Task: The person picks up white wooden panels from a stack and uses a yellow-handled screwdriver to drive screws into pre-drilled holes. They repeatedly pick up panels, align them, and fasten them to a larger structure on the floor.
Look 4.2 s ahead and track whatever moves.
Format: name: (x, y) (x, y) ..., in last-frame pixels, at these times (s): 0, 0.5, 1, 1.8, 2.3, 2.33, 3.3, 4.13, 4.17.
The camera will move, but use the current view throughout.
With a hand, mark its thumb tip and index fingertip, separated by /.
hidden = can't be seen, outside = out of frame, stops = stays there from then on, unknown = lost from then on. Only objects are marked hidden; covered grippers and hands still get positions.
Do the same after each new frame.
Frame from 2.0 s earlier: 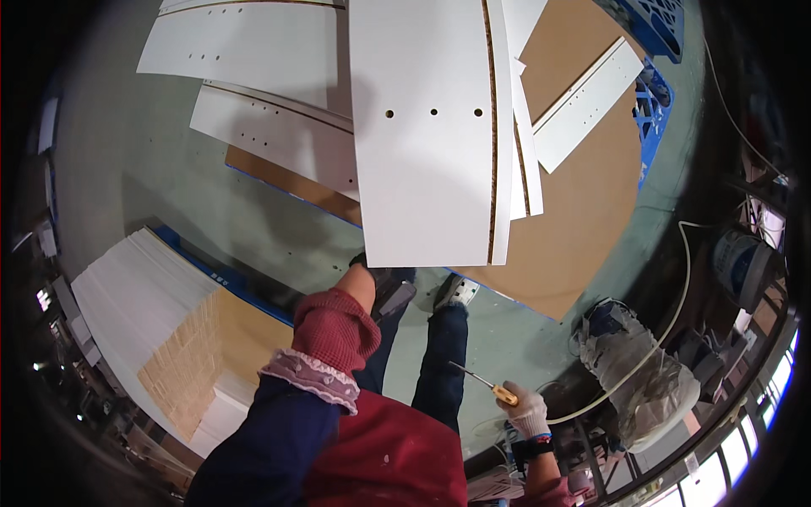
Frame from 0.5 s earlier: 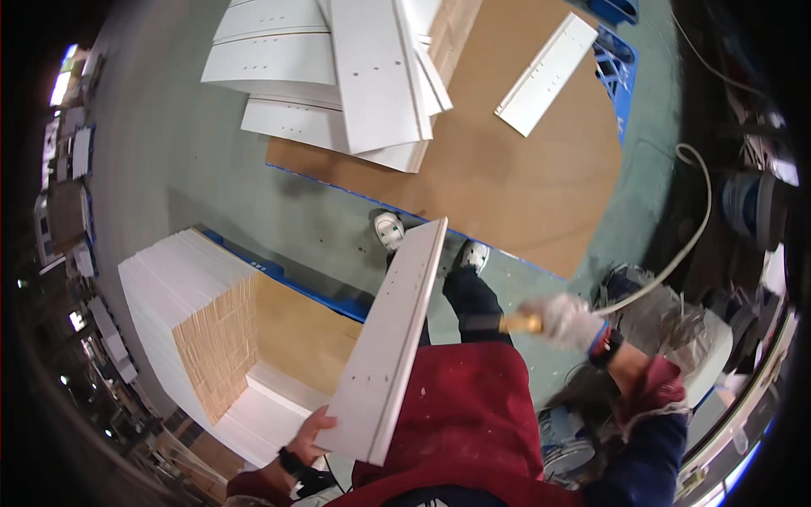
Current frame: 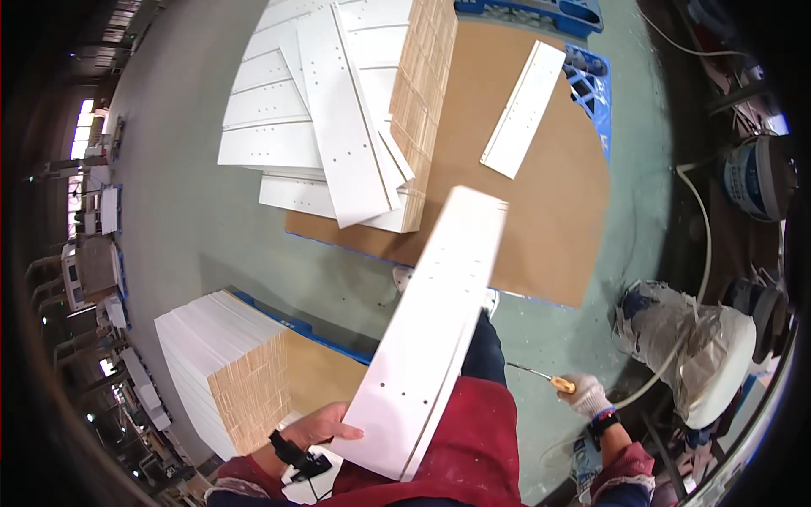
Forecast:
yellow-handled air blow gun: (561, 384) (522, 376) (501, 372) (517, 362) (409, 53) (393, 46) (400, 37) (424, 198) (426, 193)
white grooved panel: (428, 332) (358, 157) (324, 113) (350, 111) (345, 107) (346, 105) (339, 88) (357, 111) (357, 111)
left hand: (362, 433)/(379, 413) (331, 314)/(342, 285) (340, 199)/(348, 196) (369, 162)/(386, 166) (321, 105)/(326, 106) (322, 102)/(326, 103) (331, 133)/(344, 146) (379, 196)/(384, 188) (382, 196)/(387, 190)
right hand: (559, 392)/(562, 384) (522, 383)/(527, 376) (500, 382)/(506, 373) (513, 365)/(518, 356) (405, 79)/(411, 66) (393, 71)/(399, 59) (387, 60)/(402, 54) (412, 208)/(415, 195) (412, 206)/(416, 194)

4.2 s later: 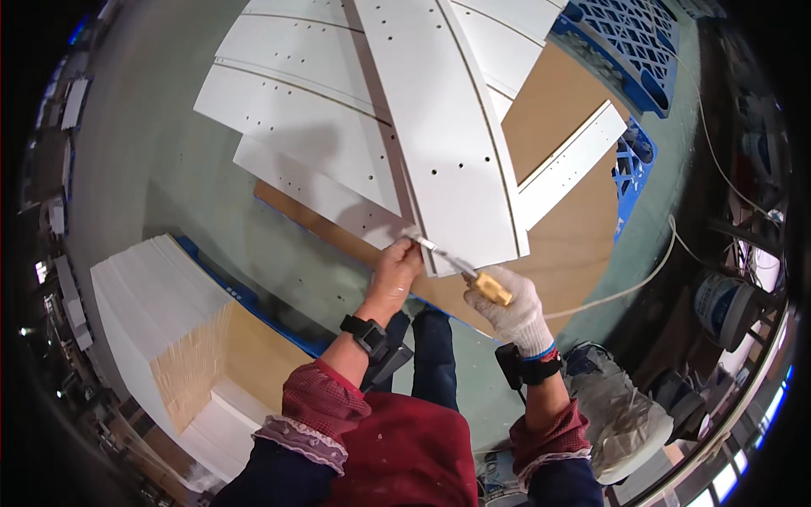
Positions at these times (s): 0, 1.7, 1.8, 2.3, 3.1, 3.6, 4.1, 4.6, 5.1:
yellow-handled air blow gun: (490, 289) (464, 359) (457, 356) (429, 394) (448, 470) (493, 421) (501, 417) (480, 411) (475, 409)
white grooved panel: (323, 194) (312, 210) (299, 222) (327, 377) (352, 408) (269, 410) (458, 137) (435, 100) (455, 138)
left hand: (422, 247)/(429, 240) (355, 255)/(358, 249) (333, 269)/(336, 260) (291, 455)/(301, 431) (325, 438)/(337, 436) (281, 474)/(279, 433) (454, 224)/(458, 191) (417, 185)/(402, 200) (390, 231)/(389, 237)
right hand: (471, 298)/(476, 281) (448, 367)/(452, 349) (441, 364)/(447, 344) (462, 367)/(458, 350) (453, 461)/(452, 450) (489, 431)/(492, 420) (492, 426)/(498, 413) (472, 418)/(477, 406) (469, 413)/(474, 402)

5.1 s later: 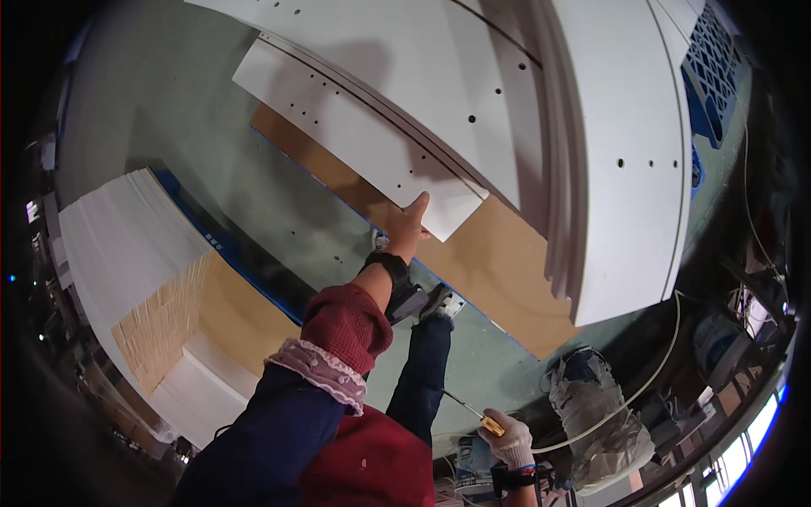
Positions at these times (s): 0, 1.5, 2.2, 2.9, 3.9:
yellow-handled air blow gun: (490, 425) (512, 472) (512, 451) (501, 432) (479, 421)
white grooved panel: (355, 133) (443, 406) (577, 424) (628, 72) (617, 104)
white grooved panel: hidden (329, 113) (329, 113) (329, 113) (354, 136)
left hand: (424, 196)/(417, 202) (371, 452)/(394, 454) outside/(460, 481) (627, 227)/(607, 172) (427, 202)/(423, 211)
right hand: (483, 429)/(490, 416) (504, 475)/(507, 462) (502, 453)/(510, 445) (494, 437)/(502, 426) (471, 423)/(478, 413)

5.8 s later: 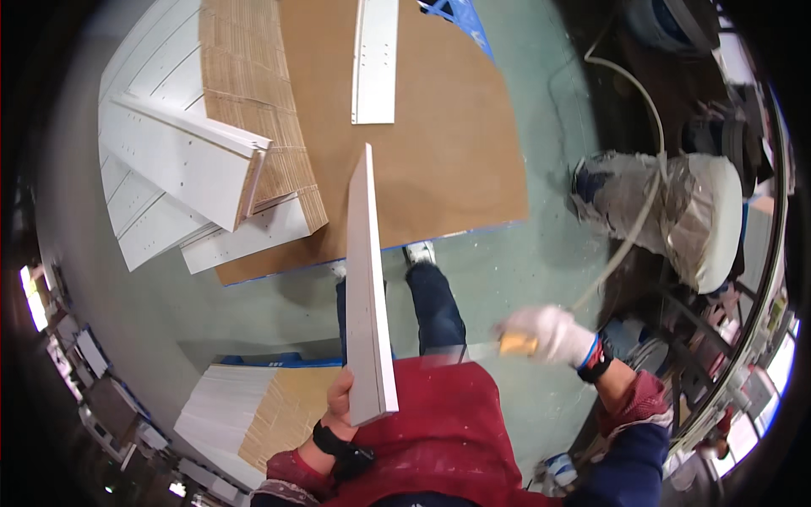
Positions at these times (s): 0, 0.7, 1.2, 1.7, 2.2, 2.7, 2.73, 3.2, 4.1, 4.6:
yellow-handled air blow gun: (514, 343) (547, 289) (483, 294) (469, 297) (464, 306) (450, 293) (446, 291) (377, 340) (504, 352) (521, 317)
white grooved panel: (367, 292) (371, 258) (159, 163) (178, 169) stops
white grooved panel: (251, 237) (251, 237) (251, 237) (251, 237) (251, 237) (243, 247) (241, 253) (269, 338) (355, 312) (379, 283)
left hand: (342, 360)/(365, 359) (340, 413)/(350, 373) (197, 259)/(199, 230) (202, 230)/(226, 222) (287, 237)/(304, 245) (287, 242)/(292, 244) (285, 249)/(291, 248) (291, 409)/(294, 391) (331, 369)/(353, 366) (372, 370)/(375, 347)
right hand: (515, 337)/(502, 325) (540, 298)/(541, 283) (478, 303)/(480, 289) (462, 309)/(464, 294) (459, 316)/(460, 303) (446, 301)/(443, 285) (442, 299)/(437, 282) (381, 314)/(365, 302) (498, 355)/(485, 339) (522, 311)/(518, 299)

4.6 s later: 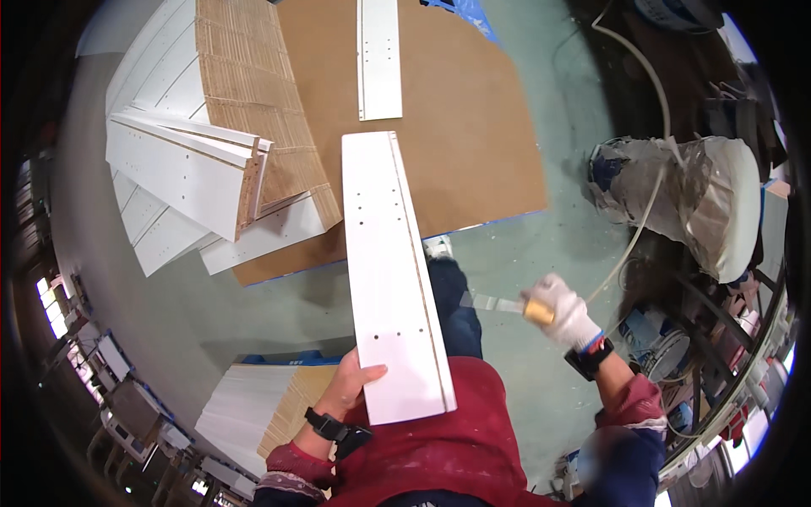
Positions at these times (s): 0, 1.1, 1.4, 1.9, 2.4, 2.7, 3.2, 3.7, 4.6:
yellow-handled air blow gun: (537, 312) (496, 293) (486, 292) (481, 298) (420, 287) (392, 272) (484, 316) (531, 314) (520, 284)
white grooved panel: (390, 279) (166, 177) (194, 169) stops
white grooved panel: (266, 234) (266, 234) (266, 234) (265, 235) (242, 286) (282, 341) (373, 340) (375, 292) (239, 190)
left hand: (383, 368)/(388, 344) (184, 216)/(199, 198) (202, 239)/(224, 248) (314, 223)/(323, 226) (277, 312)/(278, 302) (302, 423)/(306, 403) (341, 426)/(357, 406) (351, 358)/(379, 352) (291, 385)/(296, 333)
right hand: (538, 305)/(534, 293) (492, 304)/(495, 291) (479, 304)/(481, 288) (475, 309)/(476, 292) (415, 298)/(401, 276) (406, 276)/(400, 264) (494, 308)/(483, 297) (528, 319)/(521, 304) (513, 293)/(515, 277)

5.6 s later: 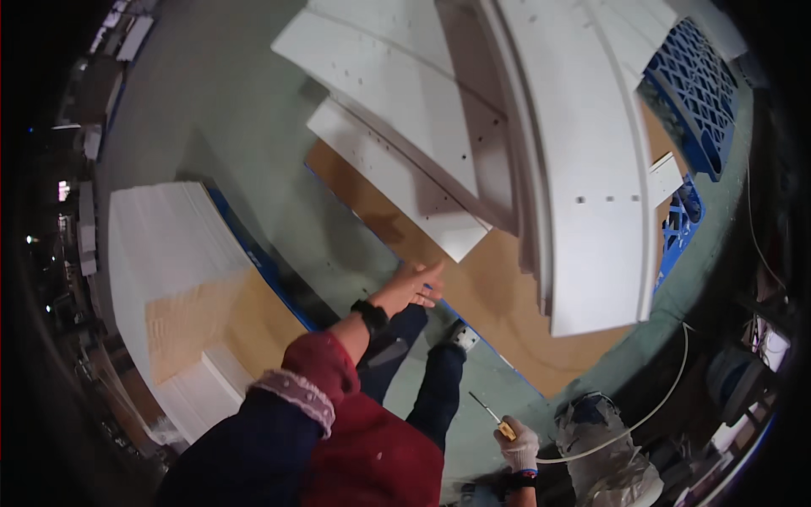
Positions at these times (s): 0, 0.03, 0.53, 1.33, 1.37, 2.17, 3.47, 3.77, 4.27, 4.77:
yellow-handled air blow gun: (506, 430) (504, 430) (504, 423) (488, 433) (493, 429) (502, 479) (512, 437) (509, 439) (496, 434) (494, 426)
white grooved panel: (395, 177) (395, 177) (387, 189) (399, 416) (408, 421) (519, 399) (566, 111) (698, 192) stops
left hand: (444, 260)/(439, 273) (443, 261)/(439, 272) (446, 248)/(444, 254) (324, 482)/(337, 459) (325, 484)/(338, 461) (437, 437)/(451, 446) (588, 303)/(598, 272) (551, 273)/(542, 306) (464, 233)/(455, 241) (453, 236)/(446, 244)
right hand: (497, 433)/(506, 424) (496, 433)/(505, 423) (496, 425)/(505, 413) (527, 397)/(529, 388) (534, 396)/(536, 389) (507, 473)/(516, 462) (503, 440)/(511, 431) (499, 441)/(510, 430) (486, 434)/(496, 424) (485, 424)/(495, 413)

